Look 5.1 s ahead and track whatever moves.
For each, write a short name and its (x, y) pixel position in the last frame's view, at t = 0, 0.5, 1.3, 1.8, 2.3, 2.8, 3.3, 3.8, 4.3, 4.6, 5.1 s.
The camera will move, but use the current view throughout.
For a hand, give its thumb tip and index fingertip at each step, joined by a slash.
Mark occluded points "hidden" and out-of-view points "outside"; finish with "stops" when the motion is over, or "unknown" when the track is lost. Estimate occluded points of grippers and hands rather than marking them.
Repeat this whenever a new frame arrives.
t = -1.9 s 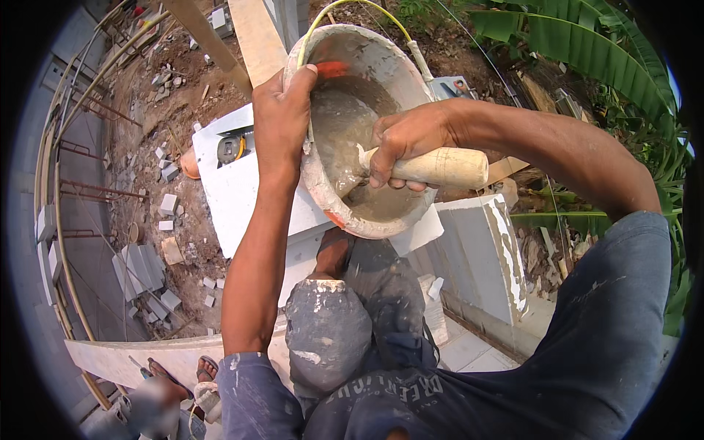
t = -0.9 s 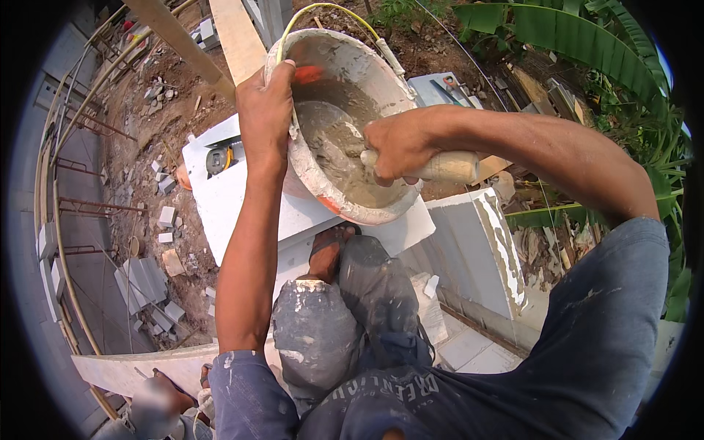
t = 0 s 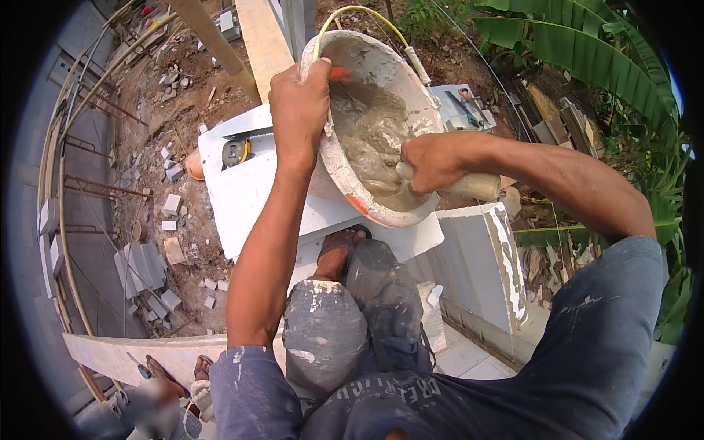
mortar-caked red bucket with yellow handle: (368, 126) (380, 126) (379, 131) (371, 131) (386, 129) (395, 128) (387, 132) (381, 131) (394, 137) stops
trowel with wooden handle: (405, 170) (404, 170) (374, 72) (409, 169) (411, 153) (418, 158) (392, 93) (403, 173) (418, 129) (414, 162) (408, 72)
left hand: (329, 59)/(335, 71) (333, 62)/(344, 72) (335, 50)/(341, 70) (333, 58)/(338, 75) (355, 53)/(357, 67) (361, 46)/(360, 65) (355, 53)/(360, 70) (366, 60)/(368, 76) (376, 53)/(377, 69) (372, 51)/(373, 67) (380, 53)/(377, 65)
right hand: (424, 173)/(428, 169) (419, 177)/(420, 167) (405, 77)/(396, 65) (432, 195)/(436, 186) (438, 172)/(442, 162) (434, 187)/(434, 178) (429, 124)/(425, 113) (423, 197)/(428, 195) (442, 170)/(447, 158) (433, 191)/(435, 178) (445, 111)/(440, 95)

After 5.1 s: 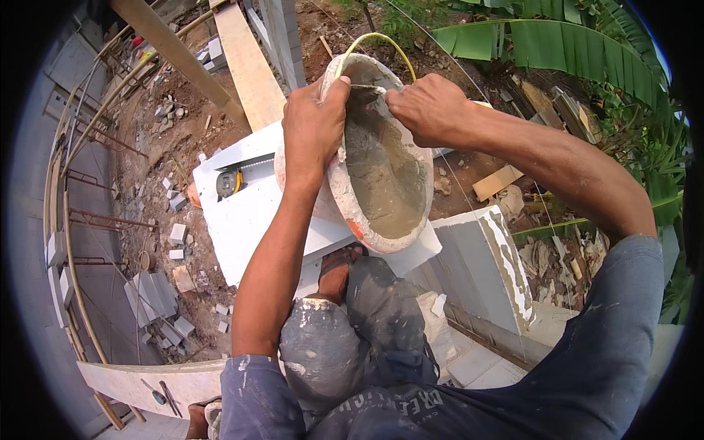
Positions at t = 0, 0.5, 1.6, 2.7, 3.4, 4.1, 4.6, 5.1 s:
mortar-caked red bucket with yellow handle: (368, 154) (358, 155) (363, 153) (357, 159) (357, 161) (361, 155) (367, 156) (348, 160)
trowel with wooden handle: (380, 91) (379, 186) (410, 176) (399, 143) (410, 148) (420, 154) (395, 157) (417, 178)
left hand: (344, 79)/(346, 90) (335, 87)/(339, 101) (337, 81)/(338, 89) (341, 80)/(344, 88) (336, 78)/(338, 85) (332, 86)/(338, 93) (328, 74)/(321, 79) (301, 72)/(291, 71)
right hand: (421, 125)/(414, 109) (404, 212)/(408, 209) (434, 190)/(437, 183) (432, 177)/(437, 167) (445, 162)/(436, 149) (439, 172)/(447, 166) (438, 182)/(436, 172) (439, 210)/(436, 201)

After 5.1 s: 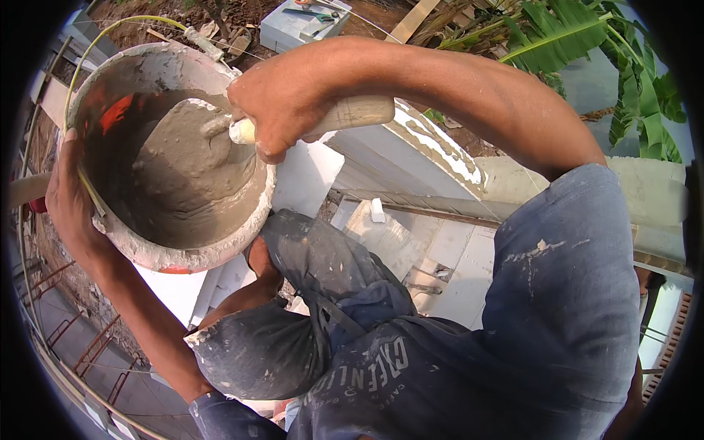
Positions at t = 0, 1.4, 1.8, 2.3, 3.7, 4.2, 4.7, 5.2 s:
mortar-caked red bucket with yellow handle: (174, 157) (121, 187) (124, 186) (159, 172) (168, 162) (158, 165) (155, 172) (168, 163)
trowel with wooden handle: (236, 130) (476, 204) (475, 194) (327, 105) (392, 187) (492, 210) (491, 208) (468, 178)
left hand: (72, 135)/(75, 132) (52, 230)/(44, 200) (54, 225)/(50, 204) (67, 180)/(76, 177) (77, 158)/(82, 147) (71, 181)/(66, 153) (71, 182)/(67, 163) (74, 144)/(82, 137)
right hand: (281, 148)/(280, 136) (471, 211)/(477, 206) (464, 203)/(473, 200) (375, 146)/(379, 125) (424, 219)/(410, 214) (473, 224)/(477, 226) (472, 217)/(476, 221) (452, 204)/(457, 199)

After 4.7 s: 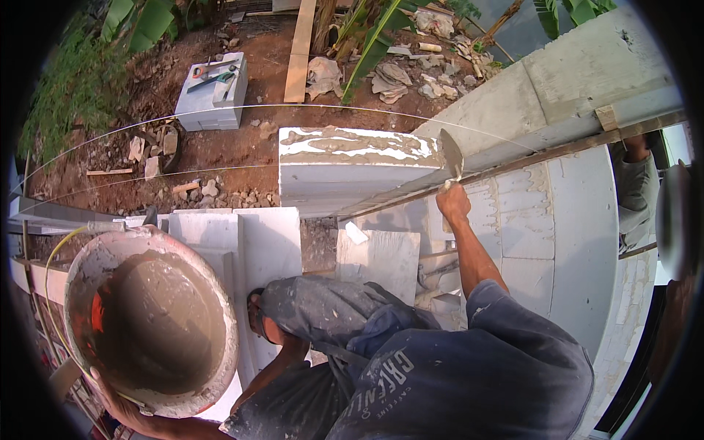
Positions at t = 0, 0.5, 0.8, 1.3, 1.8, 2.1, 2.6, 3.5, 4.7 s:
mortar-caked red bucket with yellow handle: (151, 322) (138, 330) (135, 420) (144, 426) (112, 389) (75, 343) (106, 336) stops
trowel with wooden handle: (453, 170) (405, 167) (210, 196) (109, 284) stops
white lightweight concrete block: (222, 280) (222, 280) (222, 280) (222, 280) (222, 280) (222, 280) (222, 280) (204, 344) (232, 341)
left hand: (100, 374)/(88, 359) (84, 351)/(85, 340) (86, 321)/(93, 313) (108, 318)/(80, 303) (85, 361)/(79, 346) (68, 345)/(65, 338) (118, 355)/(119, 351) (232, 410)/(240, 410) (238, 421)/(241, 408)
right hand: (440, 189)/(448, 190) (407, 199)/(411, 189) (258, 236)/(235, 217) (194, 144)/(204, 186) (97, 175)/(126, 225) (39, 201)/(62, 222) (57, 237)/(89, 235) (190, 211)/(187, 224) (242, 239)/(244, 246)

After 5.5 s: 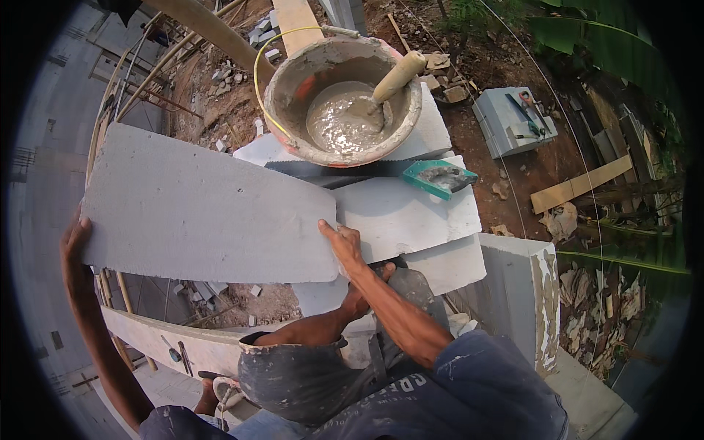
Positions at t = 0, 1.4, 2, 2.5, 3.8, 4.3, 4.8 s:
trowel with wooden handle: (380, 96) (372, 114) (415, 44) (199, 36) (438, 254) (380, 79) (416, 88)
white lightweight concrete block: (209, 214) (175, 226) (121, 290) (93, 356) (214, 239) (224, 202) (213, 214)
left hand: (80, 220)/(84, 200) (67, 275)/(78, 228) (66, 310)/(73, 205) (120, 313)/(69, 212) (222, 241)/(153, 164) (189, 267)/(171, 231) (199, 267)/(172, 216)
right hand: (319, 222)/(320, 234) (388, 118)/(395, 108) (462, 69)/(469, 79) (351, 25)/outside (460, 311)/(462, 275) (389, 101)/(391, 96) (436, 87)/(447, 97)

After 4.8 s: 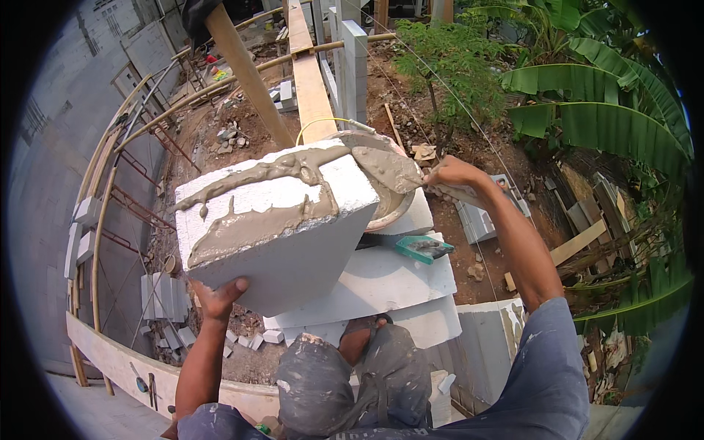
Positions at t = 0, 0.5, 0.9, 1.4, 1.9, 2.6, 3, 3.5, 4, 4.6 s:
trowel with wooden handle: (412, 179) (359, 126) (405, 126) (443, 182) (385, 190) (385, 190) (385, 190) (385, 190) (385, 190) hidden
white lightweight concrete block: (284, 236) (309, 236) (293, 236) (283, 240) (268, 236) (254, 238) (232, 230) (235, 224) (263, 215) (307, 241)
left hand: (242, 281)/(213, 239) (278, 265)/(219, 191) (262, 269)/(207, 206) (249, 278)/(210, 225) (210, 265)/(200, 235) (190, 275)/(197, 258) (161, 281)/(168, 264) (150, 266)/(164, 252) (202, 262)/(187, 232) (303, 260)/(234, 177)
right hand: (427, 179)/(434, 187) (429, 170)/(433, 142) (435, 184)/(441, 157) (451, 213)/(455, 200) (406, 297)/(406, 298) (379, 328)/(382, 323) (411, 342)/(418, 340) (387, 333)/(377, 325) (404, 350)/(420, 339) (410, 305)/(414, 303)

